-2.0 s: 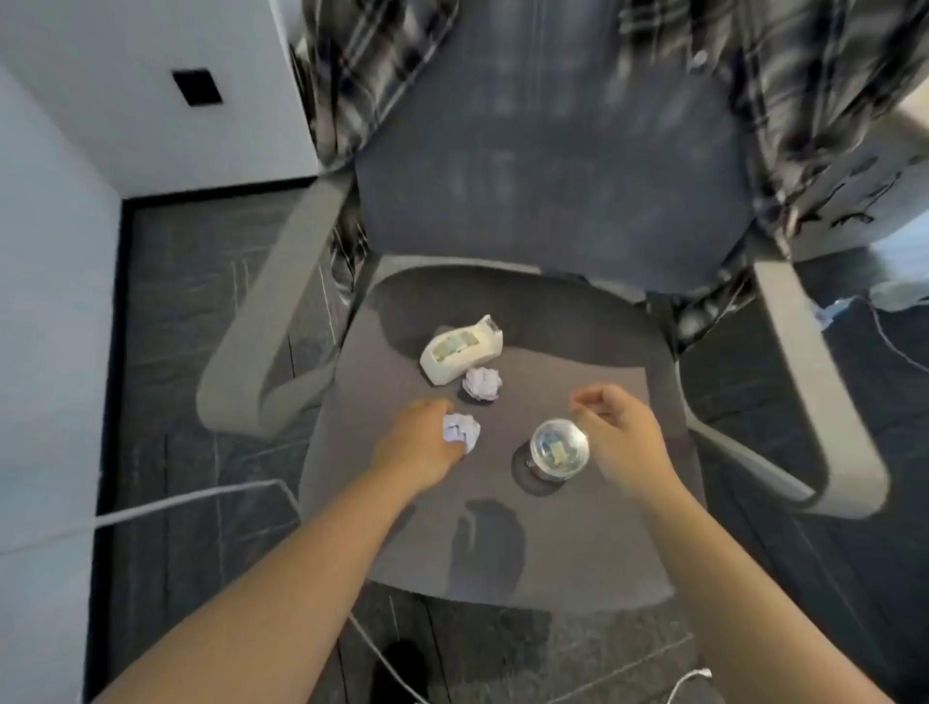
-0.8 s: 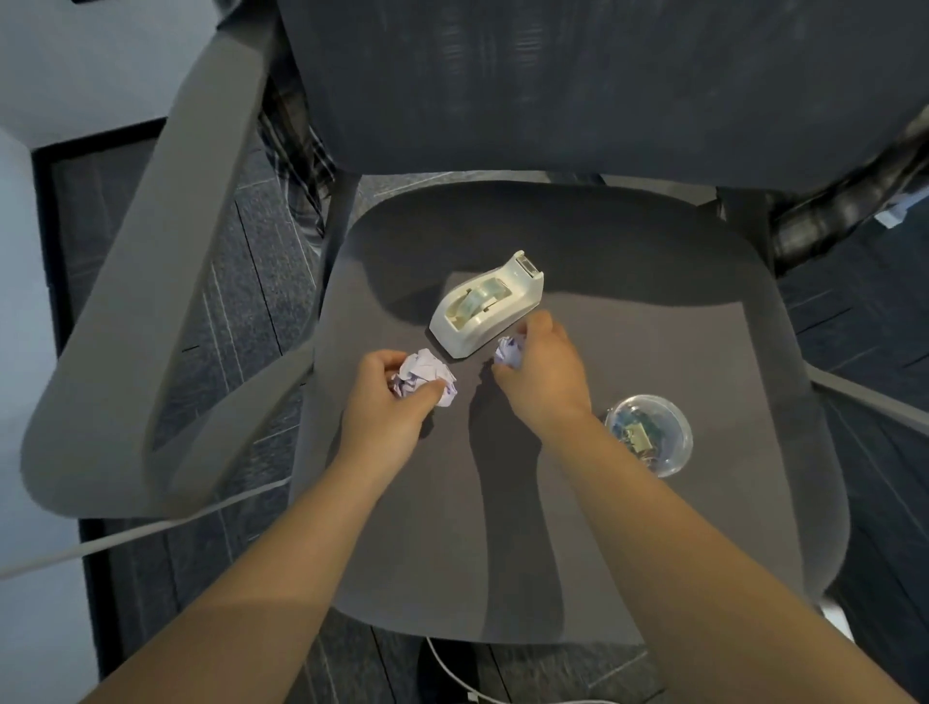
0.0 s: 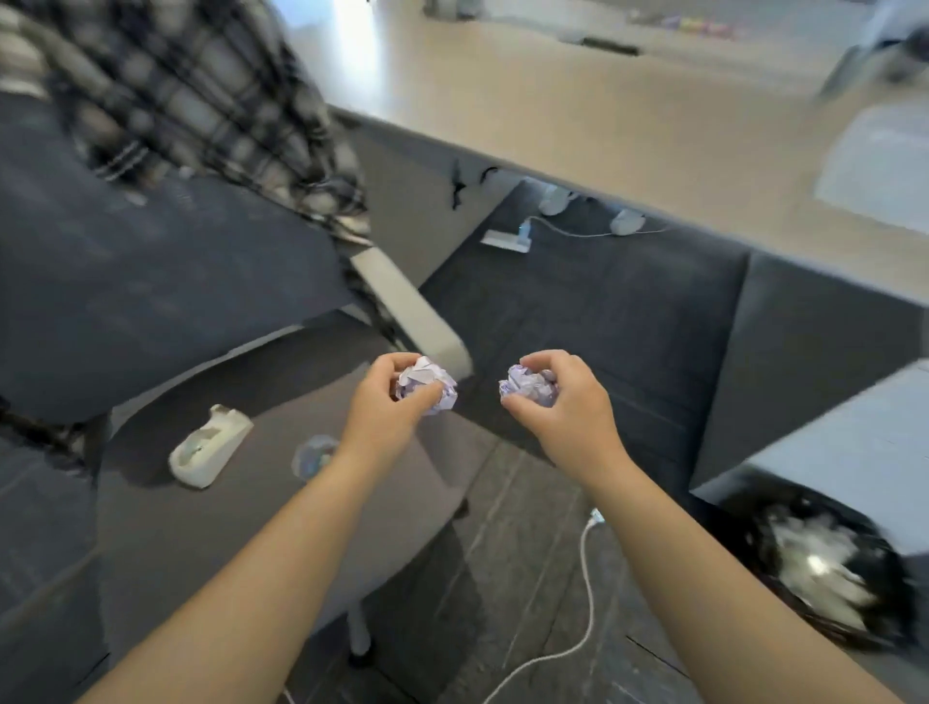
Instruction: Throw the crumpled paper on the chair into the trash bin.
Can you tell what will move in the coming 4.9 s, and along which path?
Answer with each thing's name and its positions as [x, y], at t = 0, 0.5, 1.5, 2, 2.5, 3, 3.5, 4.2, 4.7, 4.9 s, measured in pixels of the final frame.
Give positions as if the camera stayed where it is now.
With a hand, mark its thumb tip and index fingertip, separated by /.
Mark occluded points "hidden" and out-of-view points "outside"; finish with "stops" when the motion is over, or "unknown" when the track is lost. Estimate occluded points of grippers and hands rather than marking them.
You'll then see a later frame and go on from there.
crumpled paper ball: [427, 383] [877, 534] [879, 590] hidden hidden hidden hidden hidden hidden hidden
crumpled paper ball: [527, 386] outside outside hidden hidden hidden hidden hidden hidden hidden
left hand: [449, 385]/[435, 362] [892, 543]/[895, 513] [893, 582]/[876, 565] [912, 549]/[909, 548] outside outside outside outside outside outside
right hand: [504, 389]/[511, 361] outside outside outside outside unknown

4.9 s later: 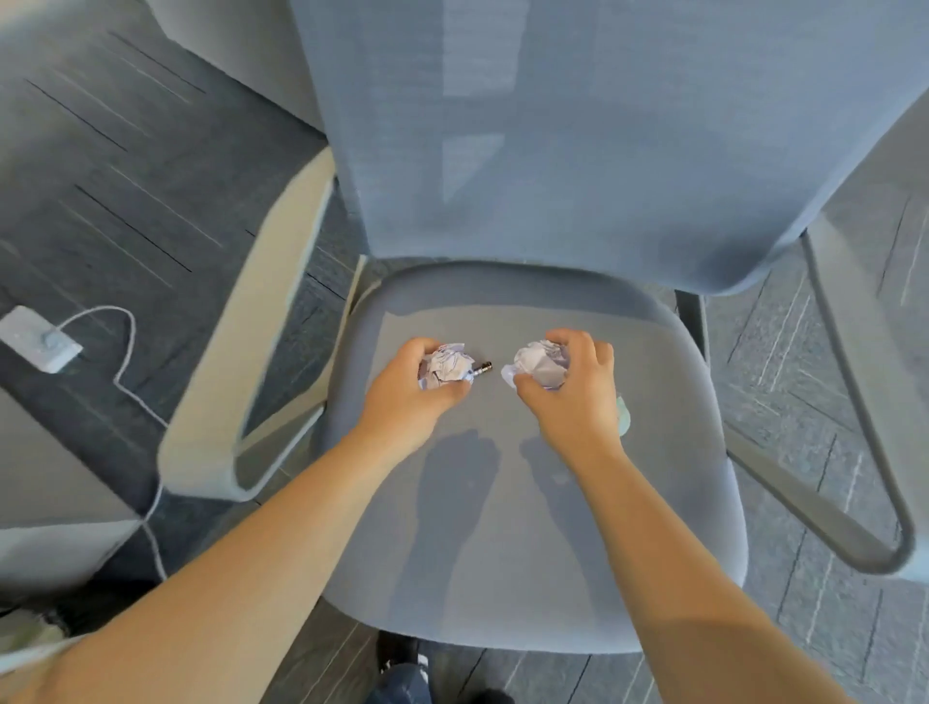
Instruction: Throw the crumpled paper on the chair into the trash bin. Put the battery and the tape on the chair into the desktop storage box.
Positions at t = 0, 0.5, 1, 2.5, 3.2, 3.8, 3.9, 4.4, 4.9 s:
crumpled paper ball: [447, 366] outside outside hidden hidden hidden hidden hidden hidden
crumpled paper ball: [539, 364] [98, 494] outside hidden hidden hidden hidden hidden hidden
small clear tape roll: [623, 417] [623, 417] [623, 417] [623, 417] [623, 417] [623, 417] [601, 416] [569, 390] [551, 369]
left hand: [471, 371]/[461, 343] outside outside outside [60, 554]/[101, 508] [528, 440]/[523, 432] [521, 435]/[518, 429] [481, 378]/[468, 348] [473, 359]/[463, 358]
right hand: [516, 367]/[543, 328] outside/[68, 400] outside outside [296, 481]/[297, 468] [603, 432]/[611, 395] [589, 433]/[599, 392] [562, 396]/[565, 364] [536, 374]/[547, 338]

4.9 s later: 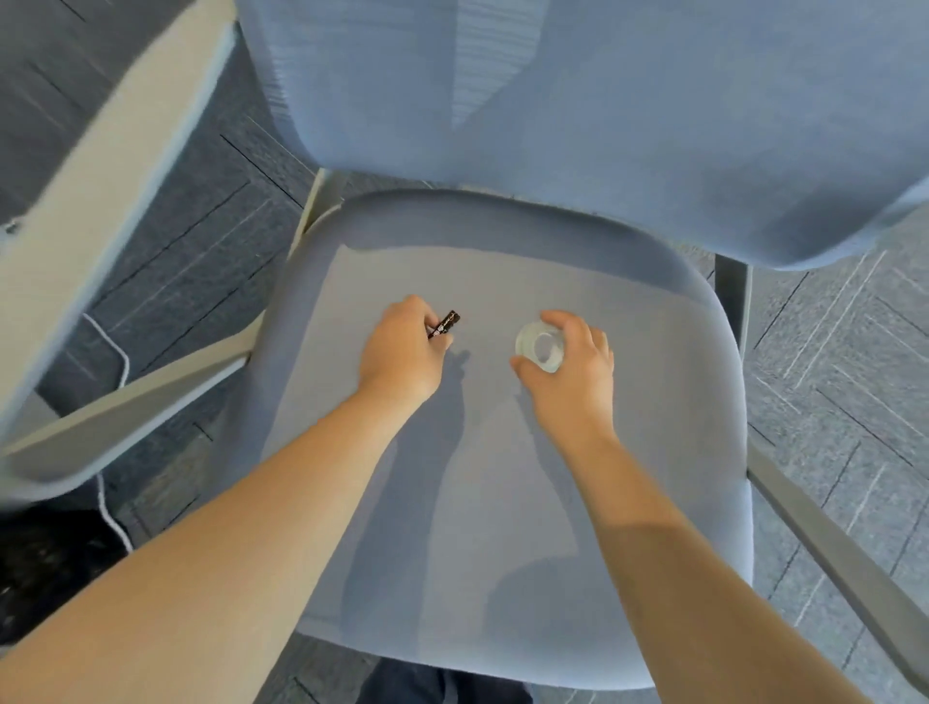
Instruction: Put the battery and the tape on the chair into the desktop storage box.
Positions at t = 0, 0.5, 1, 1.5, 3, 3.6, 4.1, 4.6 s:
small black and gold battery: [444, 324] outside hidden hidden hidden hidden hidden hidden
small clear tape roll: [540, 347] [78, 209] hidden hidden hidden hidden hidden hidden
left hand: [440, 323]/[430, 320] outside unknown
right hand: [519, 353]/[541, 306] outside/[39, 63] unknown

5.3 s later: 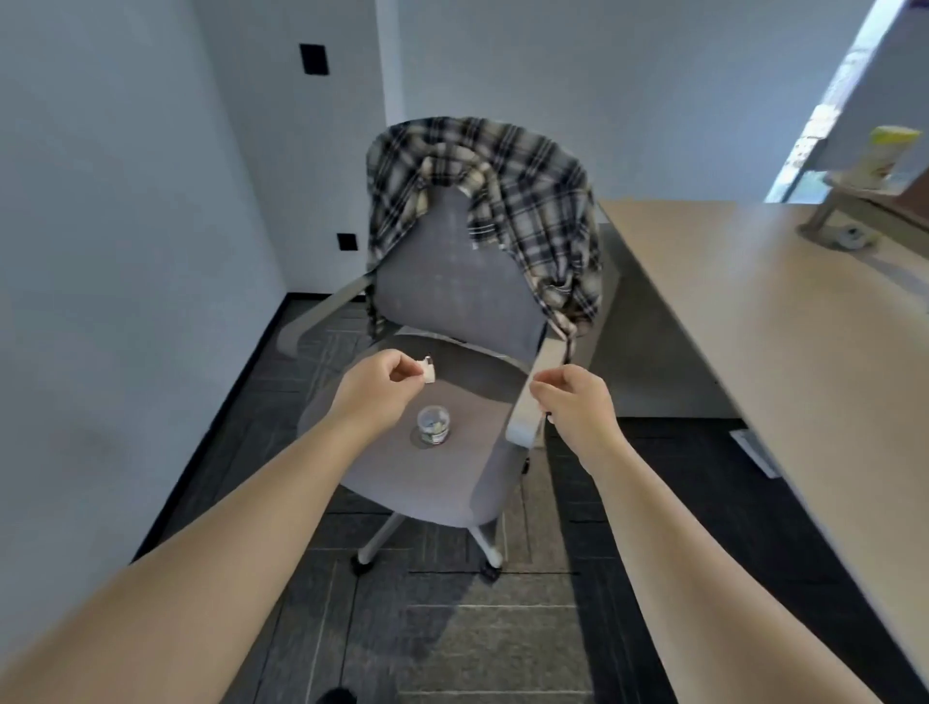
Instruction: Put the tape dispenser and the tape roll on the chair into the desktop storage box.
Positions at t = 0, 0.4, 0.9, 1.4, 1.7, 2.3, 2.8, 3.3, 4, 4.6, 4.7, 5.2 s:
white tape dispenser: [422, 370] [422, 370] [422, 370] [421, 376] [419, 379] [423, 357] [540, 349] [883, 569] outside outside outside outside
clear round tub of clips: [433, 424] [433, 424] [432, 421] [441, 399] [445, 400] [458, 364] [603, 388] outside outside outside outside outside
left hand: [422, 369]/[424, 367] [366, 351]/[369, 354] [388, 388]/[392, 388] [410, 379]/[400, 351] [403, 384]/[398, 367] [412, 345]/[404, 342] [530, 342]/[519, 346] [898, 591]/[887, 562] outside outside outside outside
right hand: [530, 380]/[526, 380] [423, 365]/[435, 360] [414, 424]/[449, 405] [422, 400]/[455, 384] [425, 400]/[459, 386] [437, 361]/[478, 345] [572, 381]/[639, 362] outside outside outside outside outside

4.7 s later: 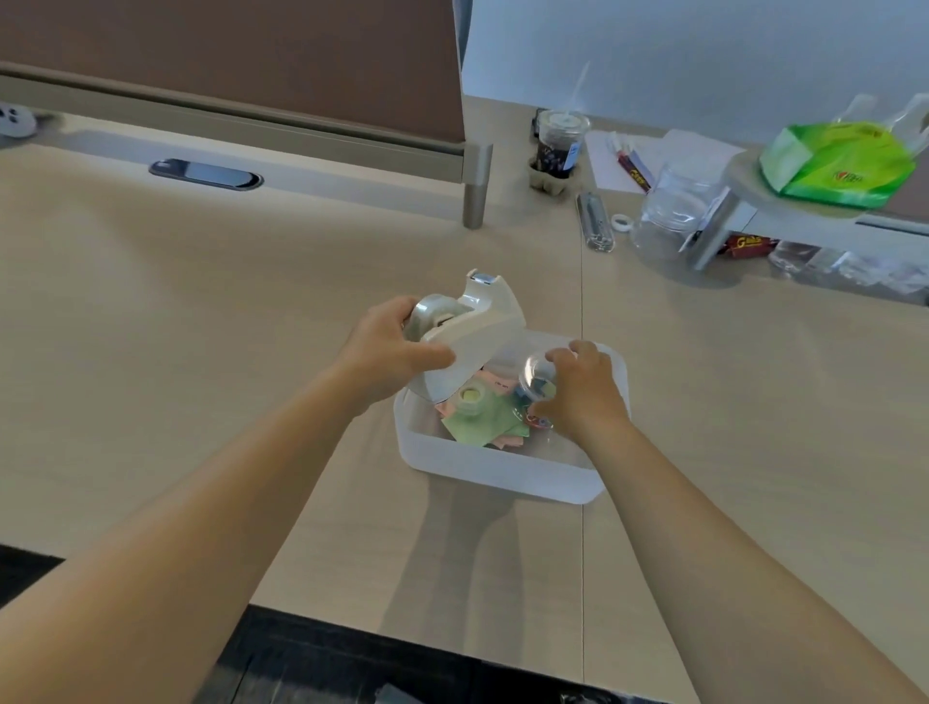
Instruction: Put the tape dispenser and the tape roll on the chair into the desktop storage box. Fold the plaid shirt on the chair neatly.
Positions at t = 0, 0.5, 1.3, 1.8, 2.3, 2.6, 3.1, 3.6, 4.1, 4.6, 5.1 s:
white tape dispenser: [466, 334] [498, 418] [489, 430] [489, 430] hidden hidden hidden hidden hidden hidden hidden
left hand: [452, 354]/[448, 320] [469, 421]/[507, 386] [453, 326]/[454, 318] outside unknown
right hand: [536, 398]/[548, 347] [627, 364]/[639, 332] [535, 372]/[531, 356] [111, 703]/[140, 676] unknown

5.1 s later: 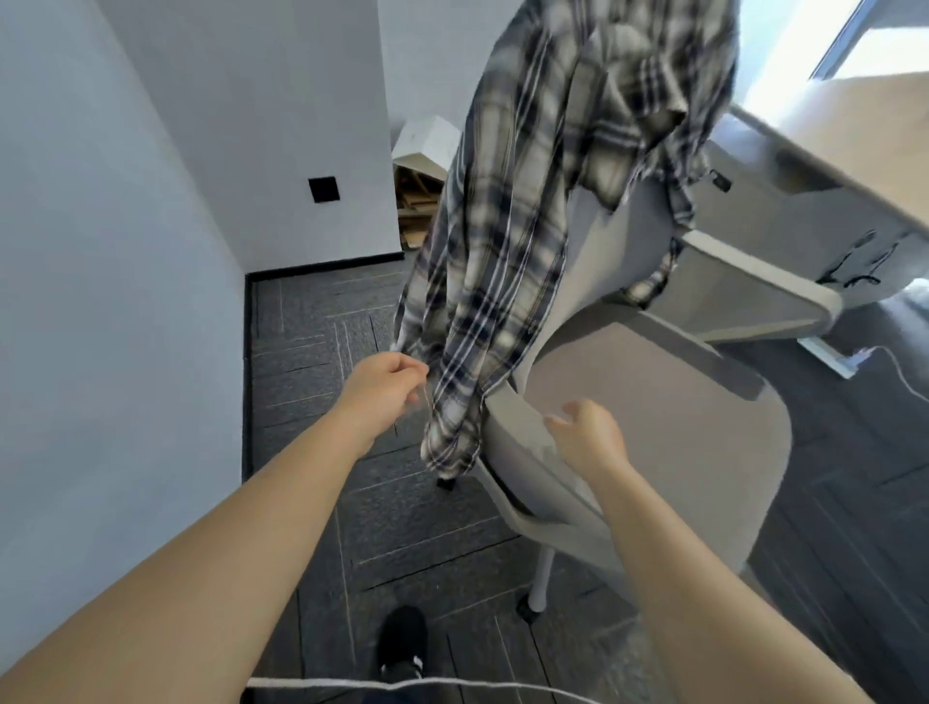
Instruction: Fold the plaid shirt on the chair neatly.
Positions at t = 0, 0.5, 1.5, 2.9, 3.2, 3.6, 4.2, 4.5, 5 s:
gray office chair draped with a plaid shirt: [595, 319] [572, 335] [631, 385] [753, 441] [826, 466] [866, 452] outside outside outside
left hand: [422, 365]/[433, 372] [420, 174]/[433, 182] [665, 103]/[665, 2] outside outside outside outside outside outside
right hand: [548, 412]/[563, 407] [619, 111]/[595, 133] [749, 133]/[842, 174] outside outside outside outside outside outside

